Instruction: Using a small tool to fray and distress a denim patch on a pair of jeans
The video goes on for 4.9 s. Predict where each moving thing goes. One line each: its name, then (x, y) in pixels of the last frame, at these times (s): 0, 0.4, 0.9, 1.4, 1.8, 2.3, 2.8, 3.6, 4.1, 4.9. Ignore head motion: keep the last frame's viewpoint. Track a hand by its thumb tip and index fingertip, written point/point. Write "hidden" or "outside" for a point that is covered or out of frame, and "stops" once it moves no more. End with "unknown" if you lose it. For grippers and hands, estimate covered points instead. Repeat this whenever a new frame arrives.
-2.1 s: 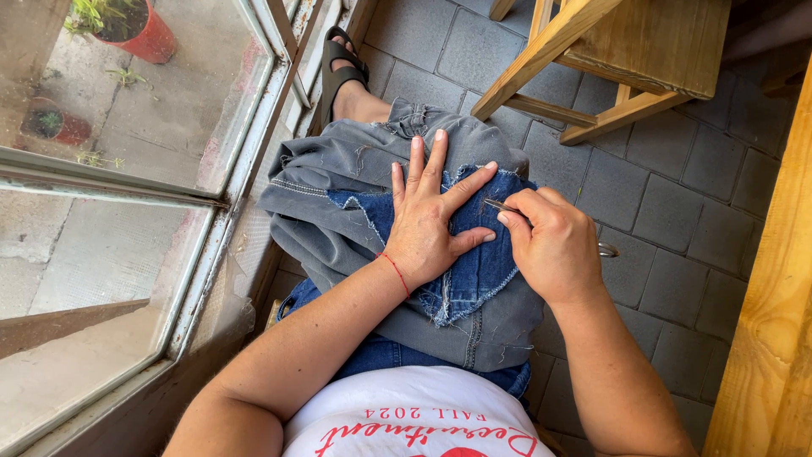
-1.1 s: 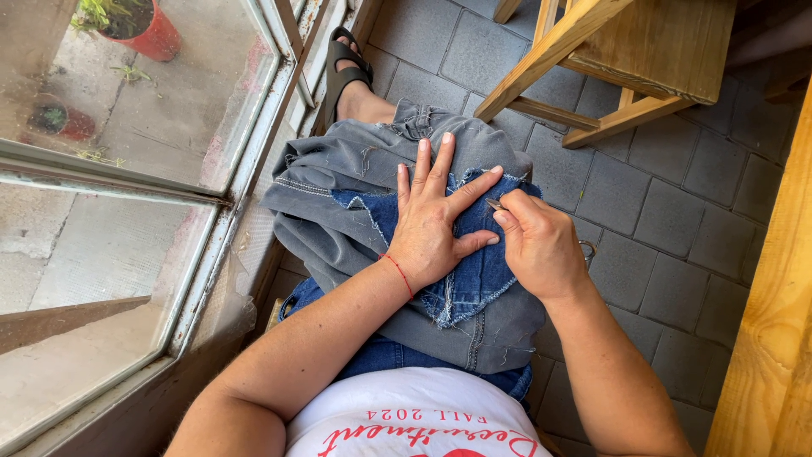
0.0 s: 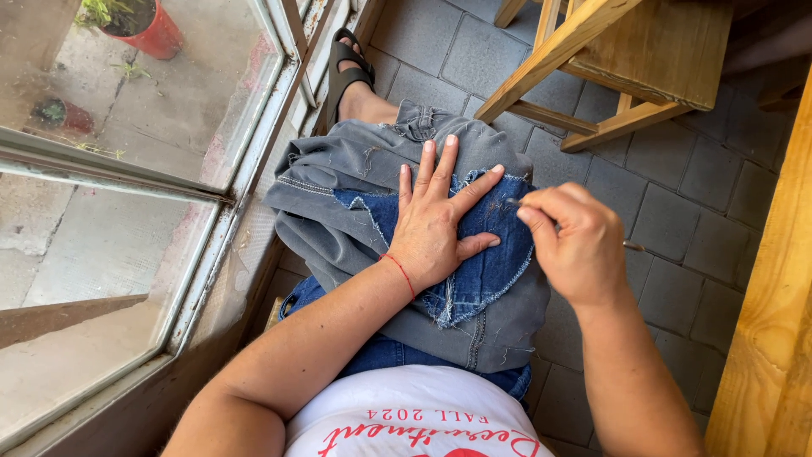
small metal thread snips: (520, 203) (520, 219) (517, 218) (517, 218) (520, 221) (516, 220) (517, 221) (510, 223) (515, 232) (512, 222)
right hand: (522, 206)/(526, 211) (511, 223)/(516, 222) (507, 221)/(514, 222) (504, 218)/(513, 220) (510, 222)/(516, 223) (507, 223)/(511, 224) (507, 225)/(512, 227) (503, 225)/(509, 227) (489, 228)/(498, 235) (498, 223)/(507, 226)

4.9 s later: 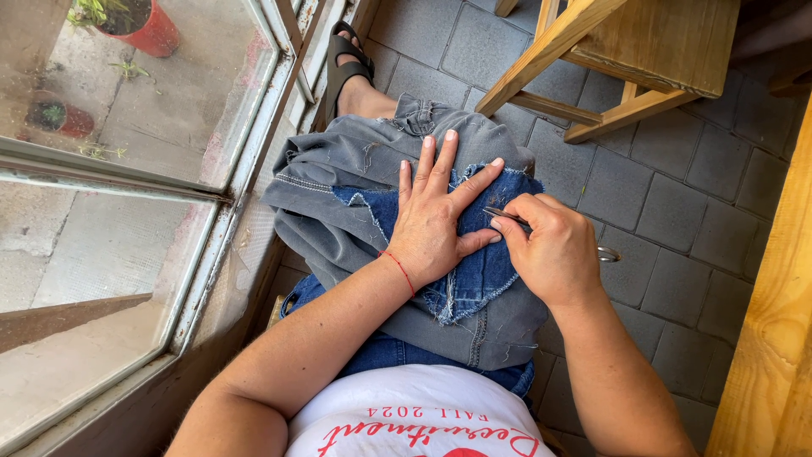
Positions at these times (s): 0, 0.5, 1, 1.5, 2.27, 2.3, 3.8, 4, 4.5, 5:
small metal thread snips: (513, 217) (518, 215) (514, 214) (510, 214) (512, 217) (512, 217) (528, 236) stops
left hand: (496, 241)/(499, 162) (496, 240)/(498, 162) (497, 239)/(498, 162) (495, 239)/(498, 162) (495, 240)/(498, 163) (495, 241)/(499, 163) (480, 221)/(473, 227) (476, 228)/(471, 235) (486, 212)/(489, 190) (460, 181)/(460, 193)
right hand: (499, 218)/(507, 222) (507, 216)/(514, 219) (504, 218)/(510, 220) (498, 216)/(507, 219) (503, 219)/(511, 220) (503, 219)/(511, 220) (496, 226)/(514, 195) stops

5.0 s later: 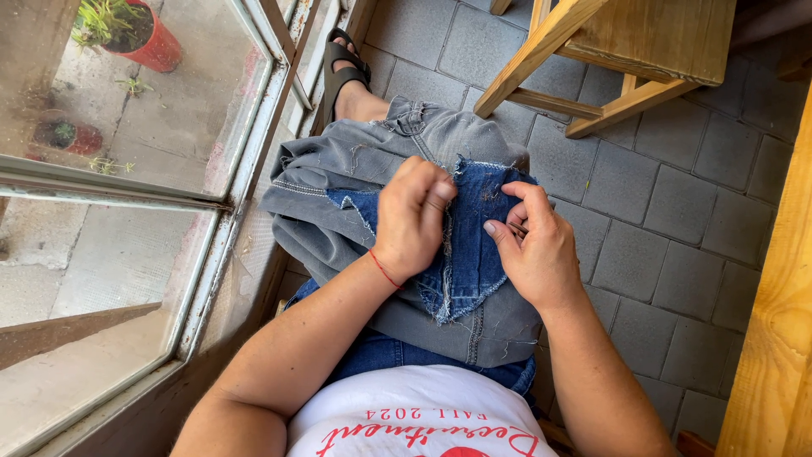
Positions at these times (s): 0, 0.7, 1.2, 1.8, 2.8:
left hand: (449, 180)/(449, 192) (478, 236)/(462, 255) (483, 226)/(477, 231) (501, 282)/(460, 272) (490, 178)/(484, 182)
right hand: (493, 224)/(506, 191) (492, 223)/(504, 190) (504, 224)/(506, 192) (518, 216)/(513, 195) (488, 229)/(513, 187)

